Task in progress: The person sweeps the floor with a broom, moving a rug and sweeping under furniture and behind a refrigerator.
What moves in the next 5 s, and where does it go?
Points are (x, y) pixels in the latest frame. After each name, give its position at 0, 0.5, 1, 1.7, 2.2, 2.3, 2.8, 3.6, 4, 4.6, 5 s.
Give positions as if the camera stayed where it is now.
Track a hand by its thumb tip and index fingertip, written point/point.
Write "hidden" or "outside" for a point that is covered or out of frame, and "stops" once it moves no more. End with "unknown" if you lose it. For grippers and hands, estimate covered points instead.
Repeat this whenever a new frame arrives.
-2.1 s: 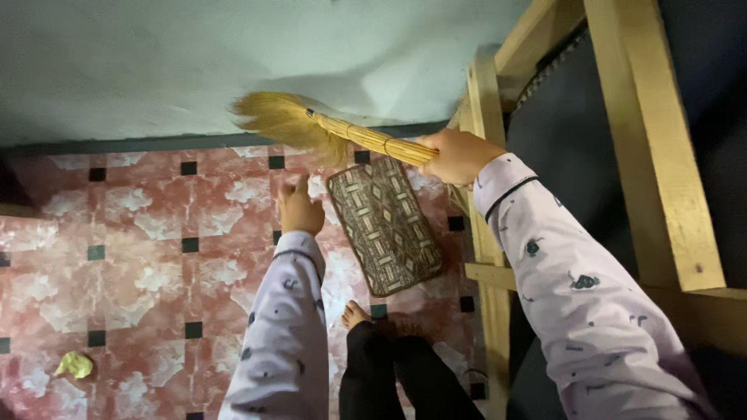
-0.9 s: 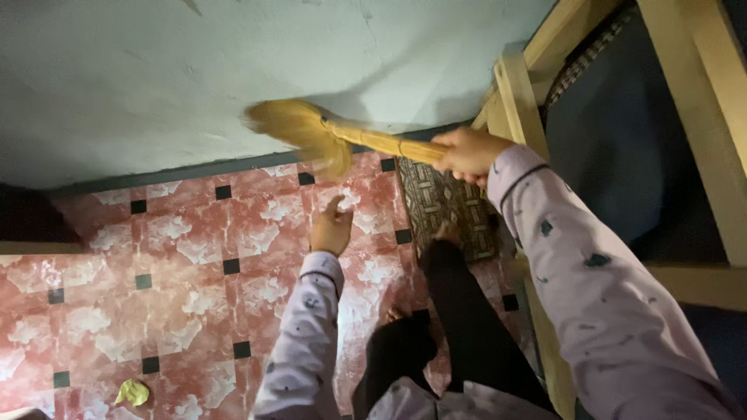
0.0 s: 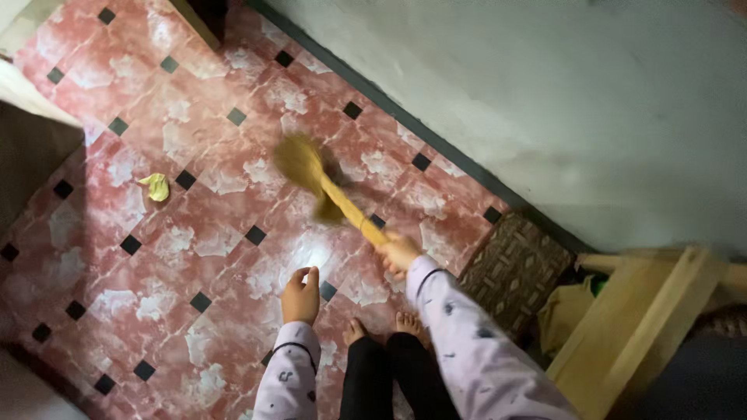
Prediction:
yellow grass broom: (330, 192) (367, 153) (356, 143) (196, 94) (267, 221) (236, 195) (79, 159) (130, 129) (36, 273) (107, 255) outside
left hand: (316, 269)/(312, 271) (292, 279)/(295, 271) (217, 261)/(212, 254) (204, 210)/(190, 204) (203, 239)/(202, 236) (191, 249)/(188, 247) (170, 245)/(175, 248) (196, 265)/(186, 270) (165, 282)/(170, 285) (132, 393)/(128, 401) (88, 312)/(94, 318)
right hand: (380, 249)/(375, 241) (393, 208)/(399, 192) (367, 238)/(376, 215) (268, 164)/(277, 146) (256, 258)/(259, 261) (244, 227)/(241, 233) (177, 192)/(159, 159) (157, 109)/(160, 106) (123, 218)/(123, 219) (156, 219)/(168, 219) (76, 238)/(76, 232)

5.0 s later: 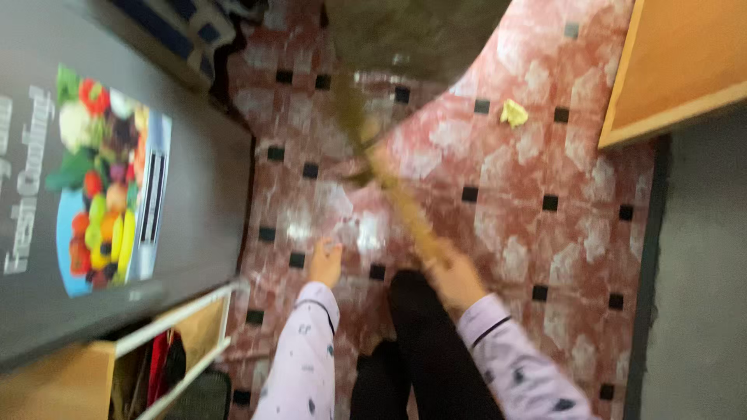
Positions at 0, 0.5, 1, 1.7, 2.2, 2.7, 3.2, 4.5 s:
yellow grass broom: (383, 173) (383, 120) (374, 65) (352, 84) outside outside outside outside
left hand: (338, 245)/(329, 240) (354, 200)/(356, 206) (357, 166)/(356, 171) (292, 88)/(288, 89) (283, 36)/(280, 40) (267, 76)/(268, 80) (248, 41)/(248, 45) (259, 47)/(260, 52)
right hand: (433, 255)/(433, 240) (443, 170)/(444, 170) (434, 129)/(436, 119) (401, 123)/(399, 126) (313, 38)/(324, 28) outside/(311, 2) (304, 23)/(305, 10) (323, 1)/outside

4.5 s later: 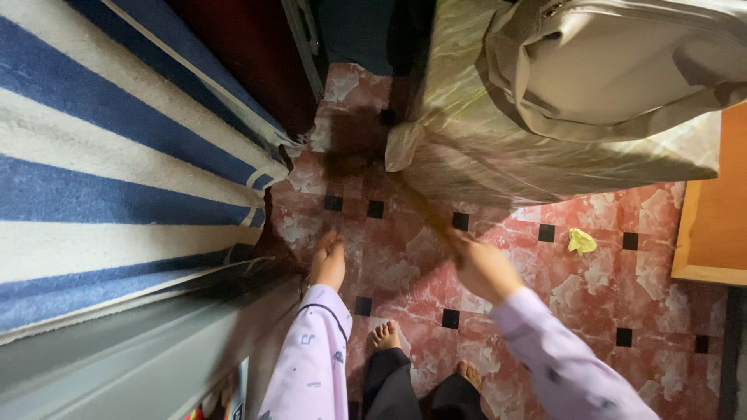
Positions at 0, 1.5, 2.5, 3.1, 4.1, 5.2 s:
yellow grass broom: (397, 187) (376, 191) (418, 225) (514, 296) (658, 333) (738, 204)
left hand: (339, 237)/(335, 231) (354, 266)/(349, 263) (396, 285)/(394, 283) (452, 283)/(447, 278) (560, 249)/(559, 232) (742, 139)/outside
right hand: (454, 248)/(448, 221) (453, 262)/(443, 245) (509, 281)/(495, 265) (621, 381)/(602, 347) outside/(746, 406) outside

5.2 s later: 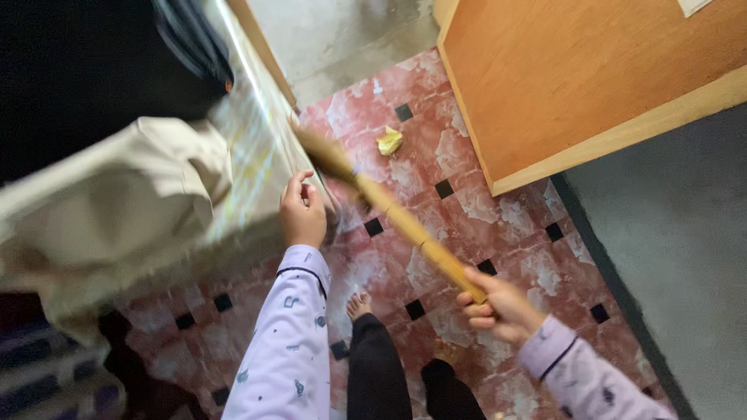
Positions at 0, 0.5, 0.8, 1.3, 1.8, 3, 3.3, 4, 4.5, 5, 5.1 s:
yellow grass broom: (385, 204) (387, 137) (431, 82) (486, 272) (430, 67) (416, 12) outside (384, 89) (395, 164) (424, 111) (431, 96)
left hand: (312, 187)/(310, 171) (324, 144)/(326, 129) (331, 148)/(330, 131) (332, 151)/(331, 139) (328, 143)/(326, 135) (331, 156)/(325, 151) (333, 156)/(327, 152) (355, 158)/(355, 145) (368, 211)/(367, 197) (367, 215)/(366, 200) (372, 204)/(371, 186)
right hand: (478, 271)/(465, 277) (418, 174)/(420, 175) (493, 160)/(498, 142) (518, 294)/(525, 282) (446, 110)/(453, 108) (427, 69)/(436, 57) (429, 74)/(429, 79) (413, 134)/(414, 140) (436, 260)/(440, 246) (426, 182)/(444, 168) (435, 192)/(451, 169)

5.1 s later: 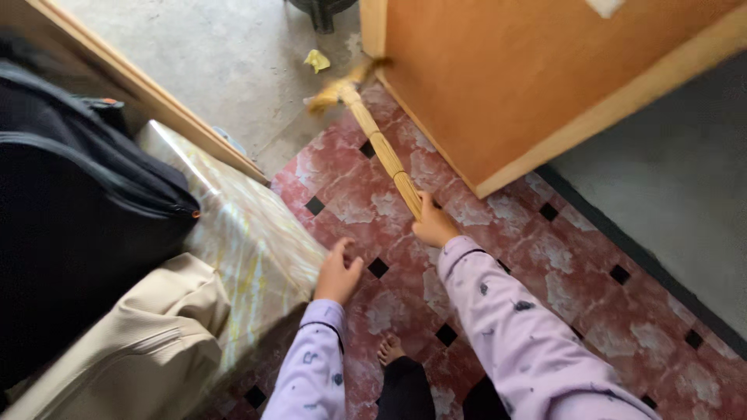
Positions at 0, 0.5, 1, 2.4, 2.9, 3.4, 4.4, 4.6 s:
yellow grass broom: (371, 134) (540, 275) (658, 304) (536, 105) (524, 157) (478, 196) (534, 288) (502, 289)
wooden door: (525, 70) (466, 52) (479, 24) (316, 92) (298, 119) (290, 134) (429, 74) (439, 73)
left hand: (361, 260)/(354, 243) (556, 131)/(491, 51) (552, 45)/outside (275, 171)/(202, 157) (249, 200)/(179, 190) (248, 200)/(165, 195) (455, 102)/(415, 81) (479, 127)/(442, 99)
right hand: (416, 218)/(421, 190) (640, 335)/(646, 313) (700, 339)/(711, 331) (589, 147)/(575, 125) (662, 144)/(643, 132) (535, 237)/(530, 227) (573, 323)/(574, 321) (507, 308)/(514, 316)

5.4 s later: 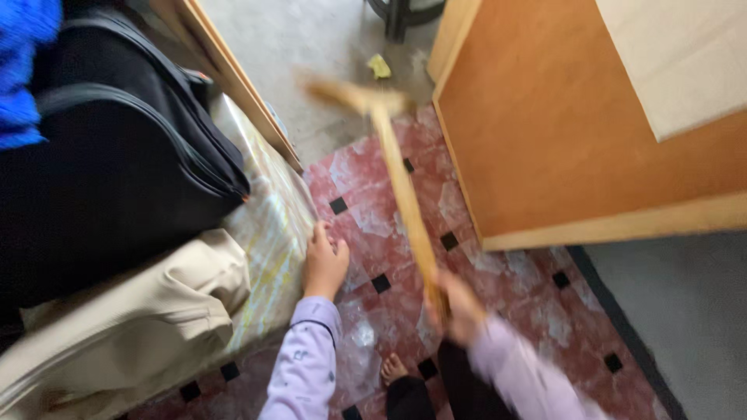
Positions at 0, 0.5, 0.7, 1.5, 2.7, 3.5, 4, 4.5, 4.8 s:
yellow grass broom: (391, 163) (400, 120) (405, 47) (387, 79) outside (374, 368) outside outside outside
left hand: (342, 240)/(329, 224) (364, 231)/(349, 219) (363, 242)/(349, 234) (361, 338)/(345, 333) outside outside outside outside outside
right hand: (440, 273)/(432, 294) (441, 130)/(439, 145) (425, 112)/(427, 129) (399, 147)/(401, 154) (414, 414)/(417, 410) outside outside outside outside

